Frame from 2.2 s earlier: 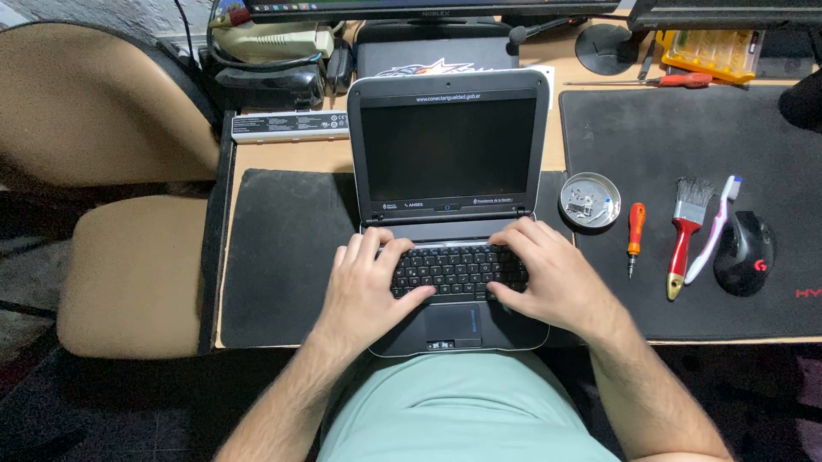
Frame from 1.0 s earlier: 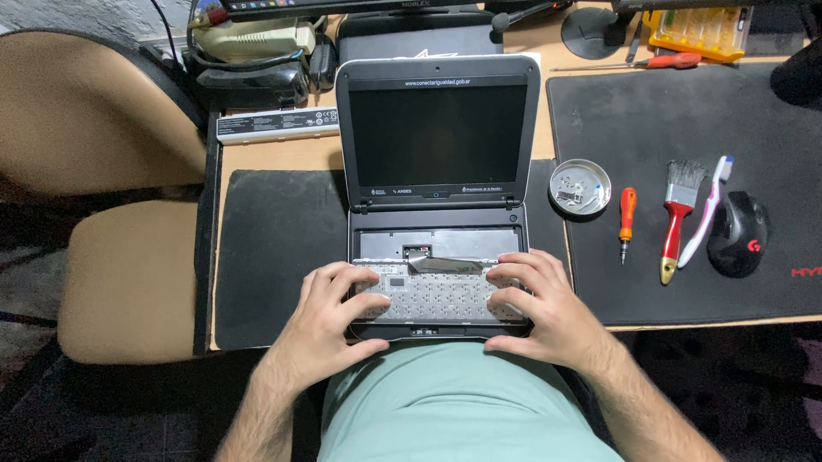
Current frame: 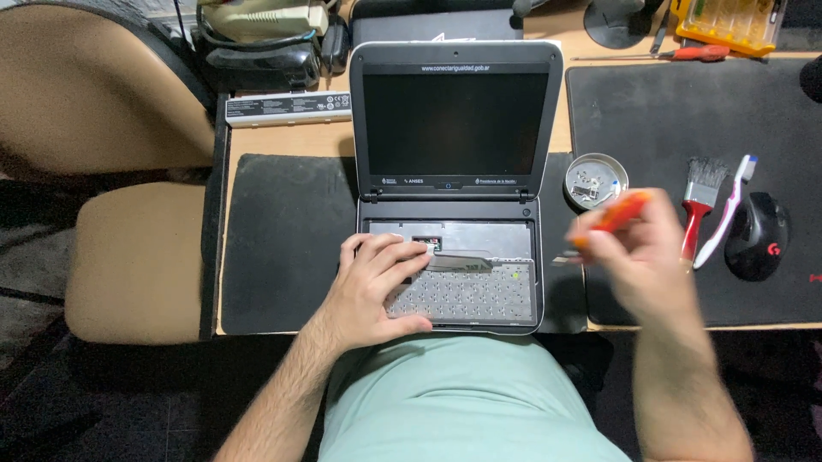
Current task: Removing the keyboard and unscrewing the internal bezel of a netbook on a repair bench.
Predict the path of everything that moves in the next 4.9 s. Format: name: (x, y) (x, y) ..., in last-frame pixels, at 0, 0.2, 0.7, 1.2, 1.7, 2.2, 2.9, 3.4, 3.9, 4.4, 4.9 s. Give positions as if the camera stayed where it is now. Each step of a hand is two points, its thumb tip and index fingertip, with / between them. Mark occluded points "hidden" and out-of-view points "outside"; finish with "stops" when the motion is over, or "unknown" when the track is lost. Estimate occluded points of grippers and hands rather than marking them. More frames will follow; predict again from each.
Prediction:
black netbook keyboard: (452, 290) (446, 291) (449, 289) (450, 289) (449, 289) (448, 290) (451, 289) (449, 297) (258, 241) stops
stubby orange screwdriver: (608, 223) (494, 205) (437, 208) (436, 206) (458, 207) (456, 207) (469, 198) (500, 183) (494, 187) (480, 198) (535, 265)
left hand: (433, 327)/(428, 256) (430, 351)/(427, 270) (433, 327)/(430, 276) (433, 326)/(428, 278) (433, 326)/(427, 279) (432, 325)/(427, 279) (432, 327)/(409, 287) (415, 334)/(426, 265) (283, 283)/(214, 257) (346, 249)/(310, 217) (408, 246)/(365, 188)
right hand: (589, 234)/(608, 217) (474, 228)/(483, 172) (428, 222)/(430, 180) (423, 220)/(426, 184) (446, 220)/(452, 182) (442, 224)/(448, 189) (451, 220)/(454, 169) (487, 196)/(472, 148) (481, 200)/(465, 161) (466, 205)/(452, 197) (512, 259)/(528, 259)

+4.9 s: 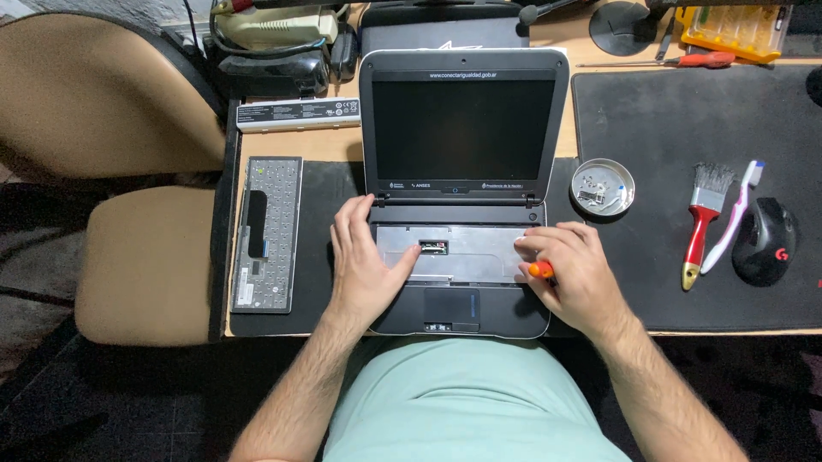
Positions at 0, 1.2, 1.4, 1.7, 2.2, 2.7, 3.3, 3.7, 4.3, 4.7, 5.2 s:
black netbook keyboard: (267, 235) (267, 235) (267, 235) (267, 235) (267, 235) (267, 235) (267, 235) (267, 235) (267, 235) (262, 234) (257, 217)
stubby orange screwdriver: (539, 269) (553, 281) (553, 285) (549, 288) (571, 268) (577, 225) (573, 241) (572, 242) (567, 248) stops
silver metal shield plate: (457, 255) (463, 254) (464, 254) (459, 261) (452, 268) (431, 214) (242, 234) (256, 237) (259, 234) (262, 231) (258, 210)
left hand: (413, 250)/(371, 194) (416, 248)/(401, 209) (408, 247)/(399, 209) (399, 250)/(393, 211) (394, 259)/(402, 239) (387, 262)/(394, 250) (231, 264)/(222, 241) (256, 267)/(233, 250) (283, 264)/(250, 244) (285, 254)/(266, 250) (277, 242)/(251, 205)
right hand: (517, 264)/(532, 264) (523, 269)/(538, 274) (524, 273)/(540, 281) (517, 276)/(537, 282) (523, 264)/(558, 282) (549, 217)/(555, 234) (531, 241)/(556, 255) (530, 240)/(554, 256) (525, 247)/(550, 264) stops

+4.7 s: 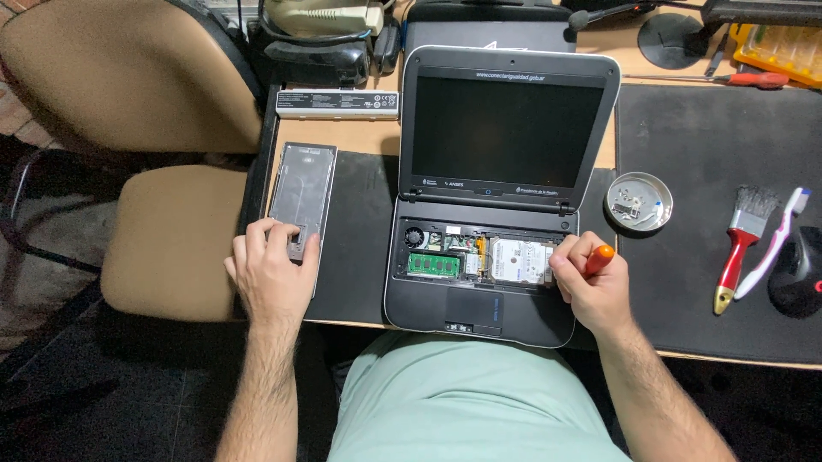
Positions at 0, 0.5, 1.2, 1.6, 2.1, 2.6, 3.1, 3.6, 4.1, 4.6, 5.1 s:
black netbook keyboard: (302, 218) (298, 201) (312, 220) (310, 219) (302, 206) stops
stubby orange screwdriver: (596, 262) (597, 263) (595, 261) (593, 263) (593, 262) (634, 264) (616, 253) (627, 232) (607, 215) (633, 205) (644, 208)
silver metal shield plate: (301, 216) (297, 194) hidden hidden hidden hidden hidden hidden hidden hidden hidden
left hand: (314, 240)/(295, 235) (308, 228)/(286, 189) (304, 215)/(295, 187) (343, 230)/(302, 185) (330, 212)/(299, 177) (419, 244)/(408, 223) (393, 241)/(402, 227) (395, 244)/(396, 232) (415, 202)/(389, 155) (403, 162)/(409, 143) (396, 160)/(410, 143)
right hand: (553, 256)/(577, 277) (554, 256)/(576, 277) (551, 257)/(572, 278) (550, 257)/(569, 278) (548, 257)/(569, 279) (621, 251)/(612, 262) (584, 241)/(597, 262) (609, 224)/(594, 225) (586, 206)/(610, 194) (630, 189)/(624, 180) (601, 192)/(633, 193)

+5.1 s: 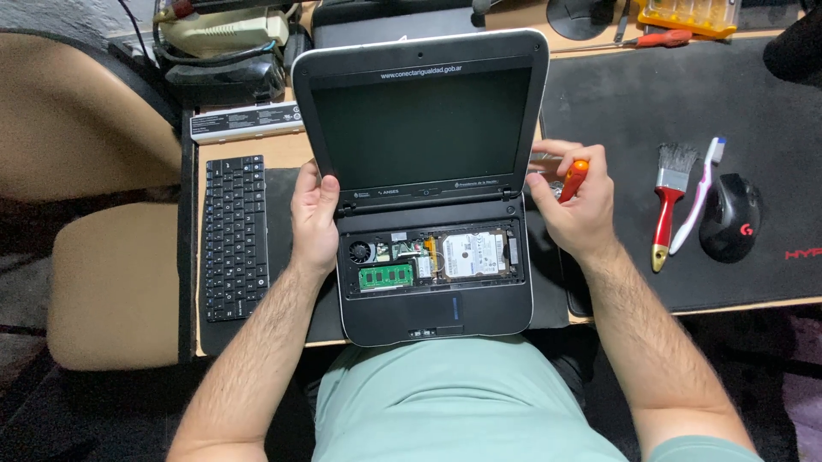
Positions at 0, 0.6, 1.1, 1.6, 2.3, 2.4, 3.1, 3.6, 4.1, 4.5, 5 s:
gray netbook: (428, 200) (434, 254) (444, 326) (442, 338) stops
stubby orange screwdriver: (572, 184) (572, 210) (560, 281) (541, 278) (534, 175) (535, 174) (548, 169) (554, 155) (564, 149) (552, 160) (518, 193)
left hand: (324, 173)/(336, 153) (341, 232)/(349, 215) (359, 296)/(365, 278) (366, 316)/(337, 330) (398, 209)/(381, 215) (398, 208)/(378, 214) (424, 194)/(407, 219) (433, 193)/(406, 228) (436, 187)/(408, 221) (431, 194)/(409, 227) (364, 220)/(377, 207)
right hand: (530, 174)/(560, 171) (530, 215)/(560, 205) (530, 289)/(547, 279) (518, 296)/(535, 285) (518, 182)/(529, 163) (518, 180)/(532, 163) (529, 167)/(549, 151) (540, 151)/(539, 130) (549, 141)/(542, 122) (536, 152)/(536, 153) (500, 208)/(503, 200)

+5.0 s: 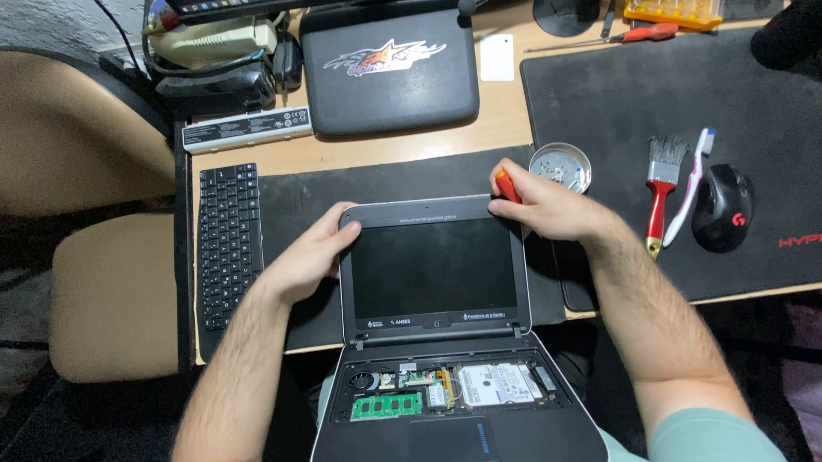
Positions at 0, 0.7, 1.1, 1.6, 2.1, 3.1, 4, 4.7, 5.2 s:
gray netbook: (438, 334) (442, 354) (436, 319) (436, 314) stops
stubby orange screwdriver: (509, 191) (507, 197) (514, 172) (505, 169) (532, 153) (518, 160) (517, 165) (518, 165) (514, 155)
left hand: (358, 224)/(370, 211) (354, 241)/(369, 228) (353, 211)/(364, 187) (357, 209)/(359, 191) (382, 193)/(382, 188) (362, 196)/(360, 196) stops
right hand: (492, 207)/(495, 199) (487, 212)/(495, 207) (491, 183)/(500, 178) (489, 194)/(502, 176) (526, 145)/(528, 139) (505, 159)/(512, 149) (505, 161)/(502, 160) (517, 145)/(523, 144) (531, 132)/(509, 139)

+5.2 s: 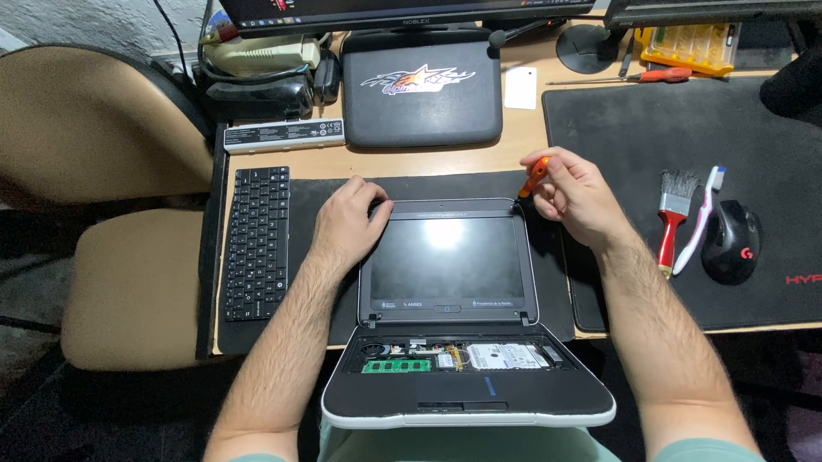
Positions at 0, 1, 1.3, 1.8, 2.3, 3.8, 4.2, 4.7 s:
right hand: (551, 157)/(529, 162) (529, 175)/(522, 168) (548, 159)/(533, 150) (534, 171)/(523, 161) (534, 171)/(523, 160) (532, 175)/(523, 162) (530, 174)/(521, 164) (525, 180)/(525, 174)

